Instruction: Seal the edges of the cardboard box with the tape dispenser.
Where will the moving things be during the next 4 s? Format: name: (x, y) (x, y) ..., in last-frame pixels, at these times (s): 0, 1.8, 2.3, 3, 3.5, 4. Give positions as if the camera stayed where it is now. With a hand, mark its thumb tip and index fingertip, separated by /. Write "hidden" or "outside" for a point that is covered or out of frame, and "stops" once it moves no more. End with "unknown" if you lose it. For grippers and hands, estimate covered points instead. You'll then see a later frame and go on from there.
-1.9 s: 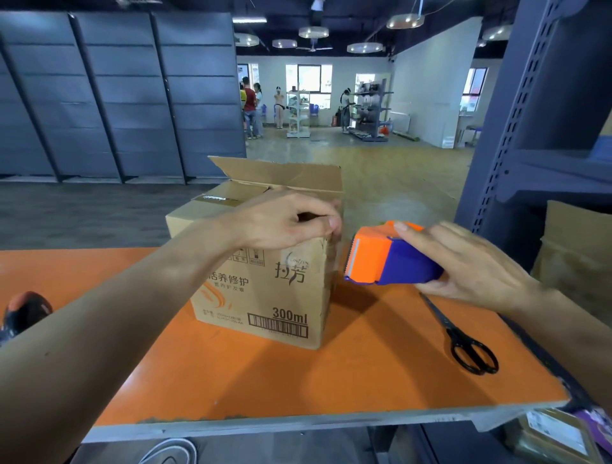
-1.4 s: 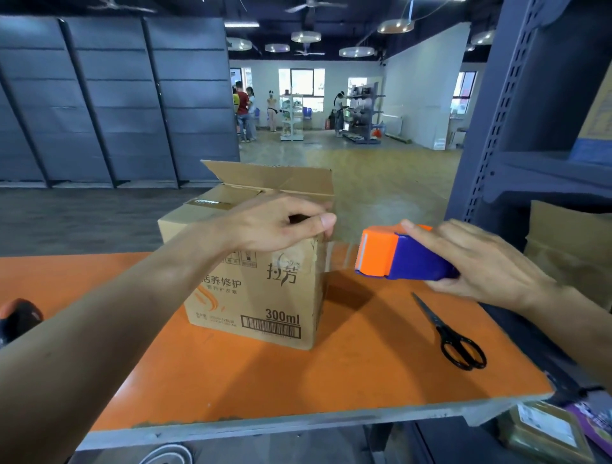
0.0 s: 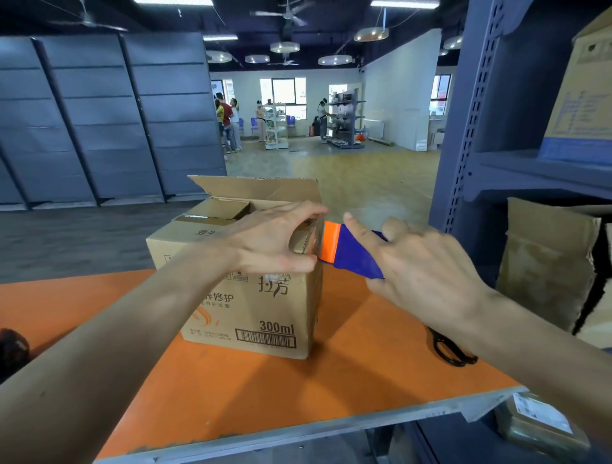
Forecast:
blue and orange tape dispenser: (363, 255) (369, 307) stops
left hand: (315, 262)/(328, 208) (320, 245)/(324, 221) unknown
right hand: (370, 274)/(354, 209) (283, 275)/(312, 240) (283, 260)/(322, 232) (254, 275)/(319, 242) (297, 295)/(323, 251) (289, 286)/(290, 262)

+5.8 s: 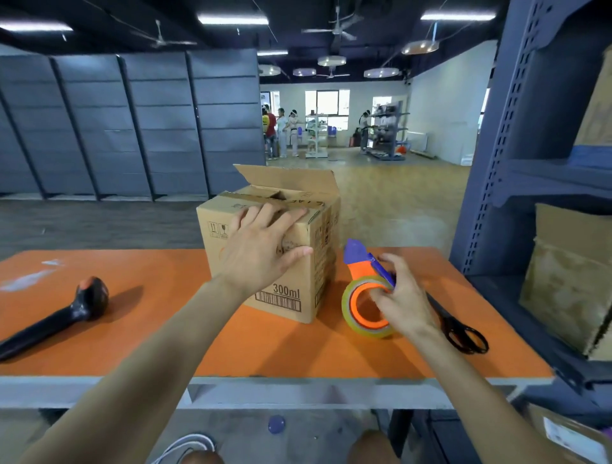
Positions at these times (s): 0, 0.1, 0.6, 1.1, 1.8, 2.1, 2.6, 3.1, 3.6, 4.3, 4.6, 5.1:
brown cardboard box: (272, 245) (273, 245) (272, 241) (262, 205) (267, 251) stops
blue and orange tape dispenser: (369, 292) (366, 291) (344, 280) (330, 247) (344, 248) (345, 241) (345, 222) (327, 231) (331, 260) (348, 254) (349, 254) (348, 260)
left hand: (311, 245)/(301, 208) (312, 241)/(300, 208) (321, 221)/(316, 197) (226, 148)/(226, 155) (274, 203)/(257, 190) (277, 204)/(277, 198) (306, 184)/(309, 193) (293, 187)/(302, 191) (287, 181)/(285, 186) (304, 175)/(295, 179) (306, 174)/(298, 177) (307, 188)/(297, 188)
right hand: (373, 288)/(376, 256) (373, 294)/(373, 257) (346, 289)/(351, 256) (327, 250)/(332, 227) (345, 257)/(346, 220) (348, 251)/(347, 212) (354, 239)/(355, 190) (327, 242)/(320, 173) (323, 281)/(324, 208) (346, 272)/(340, 198) (346, 271)/(339, 203) (344, 277)/(339, 212)

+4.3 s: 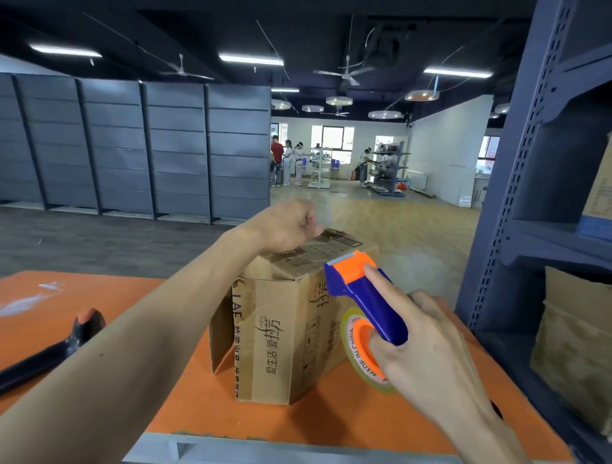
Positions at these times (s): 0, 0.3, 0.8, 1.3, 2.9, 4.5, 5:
blue and orange tape dispenser: (369, 320) (370, 320) (367, 324) (355, 328) (367, 344) hidden (398, 340)
left hand: (321, 226)/(313, 229) (324, 225)/(315, 227) (323, 238)/(313, 238) (319, 244)/(313, 220) (312, 266)/(323, 248) (331, 294)/(326, 250) (332, 243)/(321, 260)
right hand: (367, 340)/(364, 263) (365, 338)/(364, 270) (360, 340)/(363, 278) (345, 346)/(360, 288) (354, 369)/(368, 295) unknown

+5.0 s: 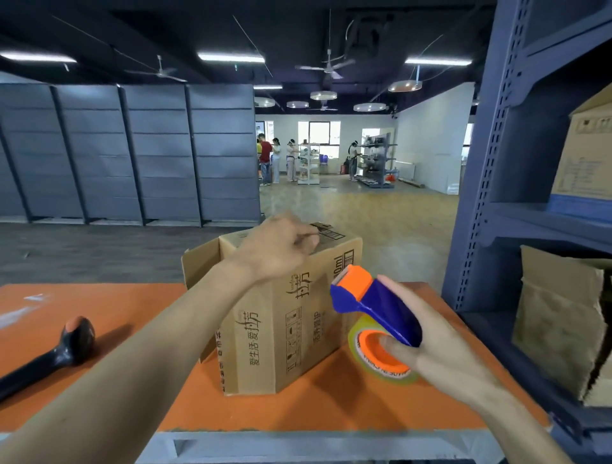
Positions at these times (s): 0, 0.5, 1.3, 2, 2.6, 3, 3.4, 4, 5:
brown cardboard box: (279, 304) (282, 301) (270, 300) (269, 292) (264, 292) (264, 293) (262, 293) (261, 294) (246, 268)
blue and orange tape dispenser: (379, 323) (391, 288) (356, 263) (360, 263) (351, 272) (350, 272) (345, 275) (356, 283) (331, 236)
left hand: (312, 235)/(303, 253) (292, 217)/(299, 225) (282, 245)/(257, 219) (312, 239)/(290, 243) (310, 242)/(290, 240) (313, 244)/(290, 234) (289, 224)/(284, 238) (290, 209)/(288, 235) (268, 199)/(251, 198)
right hand: (378, 340)/(375, 276) (389, 312)/(403, 255) (360, 269)/(357, 245) (362, 268)/(356, 244) (355, 275)/(347, 251) (353, 276)/(348, 253) (348, 278)/(346, 259) (355, 297)/(358, 264) (327, 241)/(320, 233)

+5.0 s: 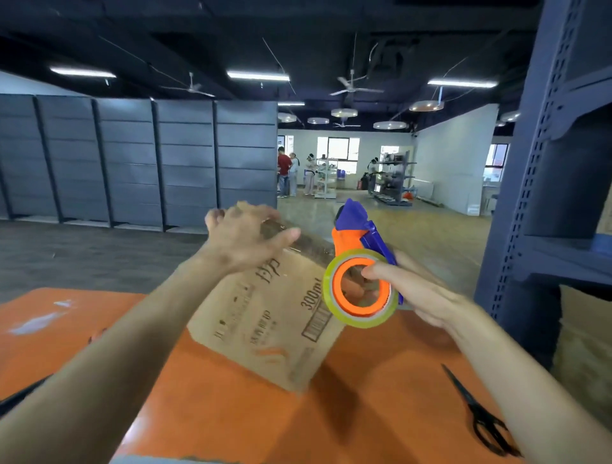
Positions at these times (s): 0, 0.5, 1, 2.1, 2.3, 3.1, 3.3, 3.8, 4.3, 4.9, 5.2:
brown cardboard box: (275, 297) (267, 334) (274, 343) (267, 348) stops
blue and orange tape dispenser: (362, 269) (364, 307) (365, 346) (377, 355) (373, 360) (355, 339) (354, 342) (348, 386) (327, 383) (322, 386) (321, 383)
left hand: (299, 227)/(281, 223) (360, 256)/(367, 253) (325, 279)/(331, 279) (308, 322)/(308, 298) (307, 320)/(308, 298) (308, 303)/(314, 297) (309, 291)/(311, 294) (298, 295)/(292, 311) (301, 295)/(283, 297) (293, 300)/(265, 254) (281, 305)/(295, 304)

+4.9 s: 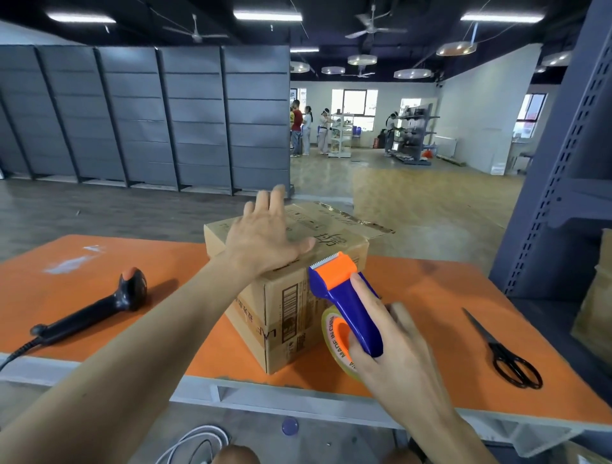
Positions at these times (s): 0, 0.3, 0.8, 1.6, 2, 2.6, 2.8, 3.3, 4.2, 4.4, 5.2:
blue and orange tape dispenser: (349, 313) (348, 312) (358, 321) (373, 341) (386, 353) (367, 358) (376, 345) (408, 339) (404, 339) (401, 340) (383, 331)
left hand: (316, 238)/(285, 193) (304, 242)/(318, 241) (309, 263)/(328, 246) (339, 260)/(324, 240) (334, 257)/(322, 233) (335, 270)/(319, 242) (335, 282)/(321, 239) (335, 251)/(317, 240) (345, 250)/(307, 241) (341, 261)/(306, 247) (328, 265)/(334, 296)
right hand: (346, 343)/(355, 274) (343, 341)/(353, 277) (352, 352)/(363, 283) (379, 363)/(371, 284) (383, 373)/(376, 293) (350, 353)/(330, 327) (360, 339)/(342, 298) (408, 344)/(406, 287) (403, 347)/(403, 296) (401, 347)/(401, 297) (389, 363)/(388, 297)

